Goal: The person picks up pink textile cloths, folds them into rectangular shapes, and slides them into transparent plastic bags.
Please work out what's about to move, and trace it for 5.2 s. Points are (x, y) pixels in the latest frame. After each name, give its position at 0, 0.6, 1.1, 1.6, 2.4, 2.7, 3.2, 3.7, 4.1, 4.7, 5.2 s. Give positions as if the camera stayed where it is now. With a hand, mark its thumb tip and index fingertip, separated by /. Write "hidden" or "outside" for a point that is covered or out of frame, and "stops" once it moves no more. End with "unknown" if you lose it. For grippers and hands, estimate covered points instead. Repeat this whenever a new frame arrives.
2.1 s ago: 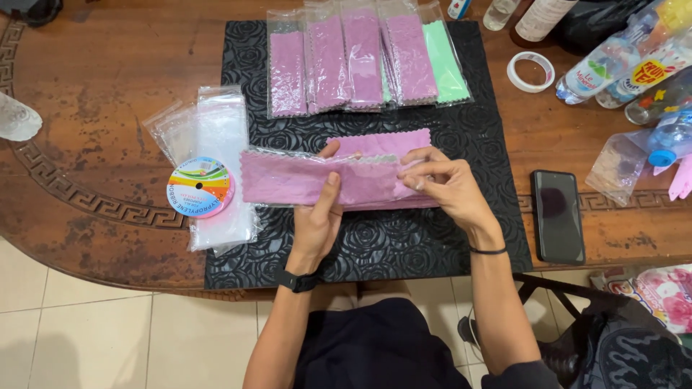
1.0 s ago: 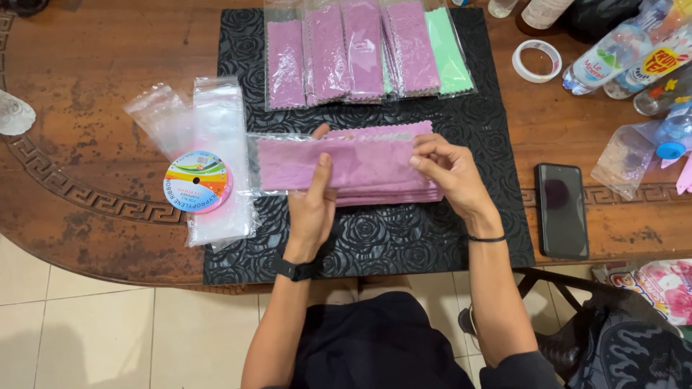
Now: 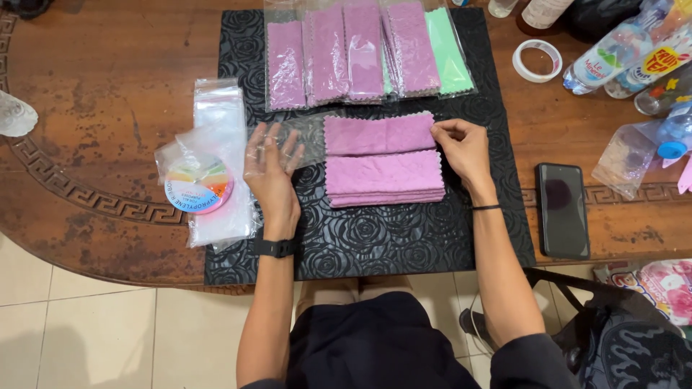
clear plastic bag: (265, 150) (235, 165) (279, 185) (288, 190) (286, 225) (305, 228) (292, 226) (261, 200) (231, 189) (221, 186) hidden
ribbon spool with rainbow label: (198, 183) (198, 183) (198, 183) (198, 183) (198, 183) (198, 183) (202, 182) (187, 165) (186, 171) (194, 176) (200, 178)
left hand: (268, 138)/(262, 125) (231, 157)/(224, 141) (264, 184)/(254, 163) (286, 261)/(258, 244) (239, 180)/(233, 166) (222, 192)/(200, 170) (215, 215)/(138, 163) (191, 182)/(119, 150) (194, 188)/(119, 153) (208, 200)/(133, 159) (217, 204)/(151, 160)
right hand: (432, 128)/(433, 123) (389, 146)/(388, 143) (314, 164)/(313, 150) (291, 141)/(293, 123) (260, 177)/(261, 143) (286, 180)/(291, 147) (259, 189)/(249, 179) (248, 152)/(251, 147) (234, 160)/(250, 129) (237, 183)/(236, 163) (242, 194)/(245, 182)

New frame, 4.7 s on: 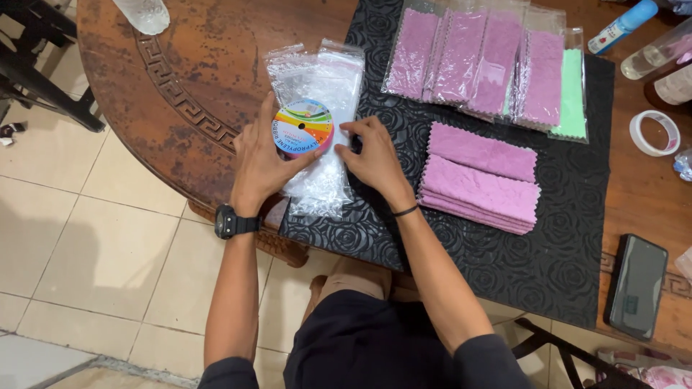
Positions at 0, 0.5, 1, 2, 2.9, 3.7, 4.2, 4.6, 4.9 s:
ribbon spool with rainbow label: (302, 128) (304, 131) (312, 132) (316, 137) stops
pink cloth: (412, 54) (412, 54) (412, 54) (412, 54) (407, 48) (490, 157) (456, 163) (427, 168) (405, 164)
clear plastic bag: (414, 46) (414, 46) (414, 46) (414, 46) (413, 39) (502, 152) (474, 161) (453, 169) (427, 168)
left hand: (322, 154)/(268, 92) (325, 161)/(281, 98) (342, 161)/(298, 107) (413, 119)/(406, 103) (393, 62)/(388, 53) (478, 171)/(482, 142) (480, 219)/(484, 223) (452, 174)/(447, 157) (429, 170)/(424, 150)
right hand: (339, 148)/(342, 129) (341, 160)/(346, 149) (338, 164)/(348, 160) (453, 205)/(453, 194) (503, 281)/(496, 274) (539, 147)/(536, 125) (491, 159)/(500, 145) (496, 186)/(510, 161) (530, 187)/(531, 181)

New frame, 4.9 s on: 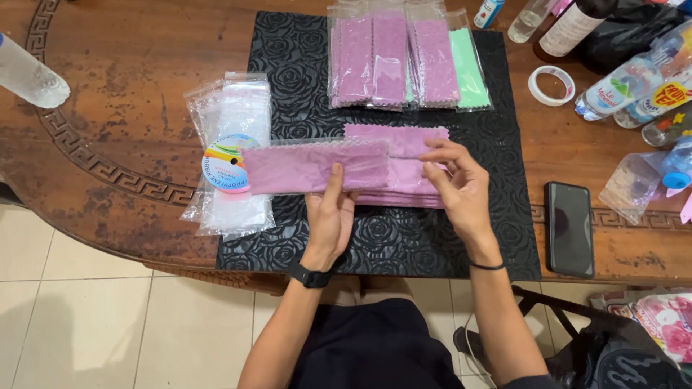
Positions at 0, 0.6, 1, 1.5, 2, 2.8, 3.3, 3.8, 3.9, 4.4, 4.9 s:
pink cloth: (316, 169) (336, 168) (374, 144) (399, 137) stops
clear plastic bag: (333, 168) (347, 168) (318, 144) (283, 127) (257, 139) (293, 154) (352, 156) (311, 176) (309, 178) (297, 186) (285, 182)
left hand: (338, 169)/(331, 152) (353, 173)/(343, 154) (326, 143)/(320, 132) (312, 127)/(307, 112) (272, 130)/(257, 112) (306, 148)/(304, 135) (335, 234)/(305, 209) (258, 189)/(248, 170) (252, 180)/(229, 151) (261, 185)/(221, 139) (241, 167)/(209, 146)
right hand: (425, 162)/(424, 156) (402, 170)/(406, 164) (433, 142)/(434, 140) (446, 134)/(448, 130) (437, 133)/(433, 119) (347, 148)/(343, 146) (337, 125)/(341, 115) (300, 142)/(295, 137) (297, 145)/(285, 141) (275, 167)/(270, 145) (266, 163)/(257, 148)

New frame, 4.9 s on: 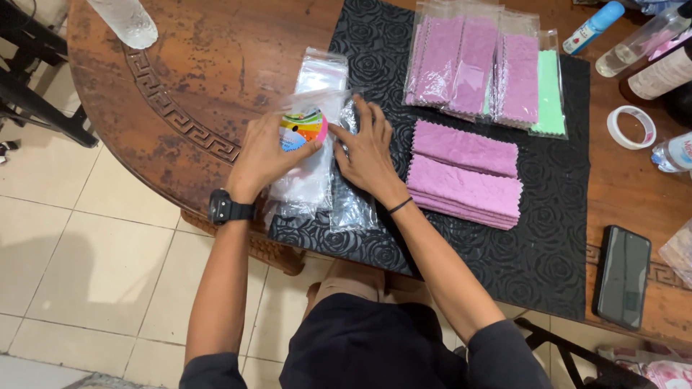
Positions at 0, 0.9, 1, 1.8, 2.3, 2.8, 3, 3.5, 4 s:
ribbon spool with rainbow label: (299, 130) (298, 151) (297, 150) (297, 146) (300, 144) (299, 143) (298, 144) (296, 160) (298, 160)
clear plastic bag: (350, 168) (327, 141) (322, 139) (307, 137) hidden hidden hidden hidden hidden
left hand: (323, 145)/(291, 117) (306, 179)/(291, 125) (305, 177)/(289, 125) (309, 174)/(288, 119) (319, 164)/(295, 121) (306, 190)/(275, 132) (308, 192)/(275, 134) (308, 203)/(277, 137) (366, 145)/(351, 111)
right hand: (337, 145)/(332, 129) (317, 118)/(321, 99) (312, 121)/(322, 108) (325, 108)/(316, 91) (324, 116)/(316, 110) (303, 159)/(303, 119) (298, 174)/(300, 131) (294, 192)/(298, 143) (384, 203)/(381, 178)

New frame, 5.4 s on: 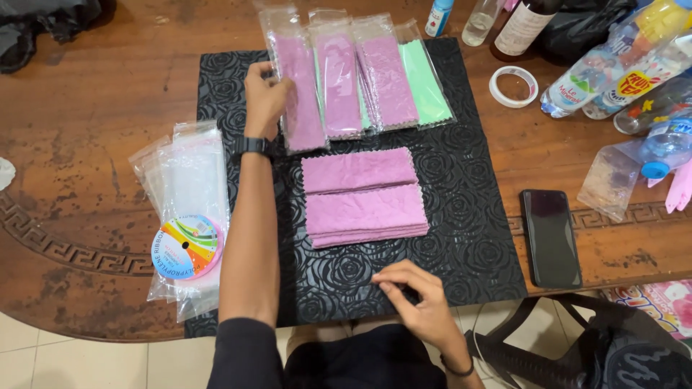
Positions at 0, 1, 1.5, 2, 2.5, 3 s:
pink cloth: (299, 93) (325, 199) (290, 227) (303, 226) (325, 221) (359, 198)
clear plastic bag: (296, 81) (336, 189) (308, 221) (317, 223) (308, 220) (252, 222)
left hand: (286, 83)/(278, 67) (324, 247)/(334, 254) (301, 223)/(298, 202) (316, 229)/(310, 209) (308, 219)/(298, 201) (263, 214)/(260, 196)
right hand: (383, 283)/(374, 282) (337, 188)/(342, 167) (364, 223)/(380, 192) (382, 232)/(380, 219) (388, 214)/(388, 211) (414, 189)/(416, 186)

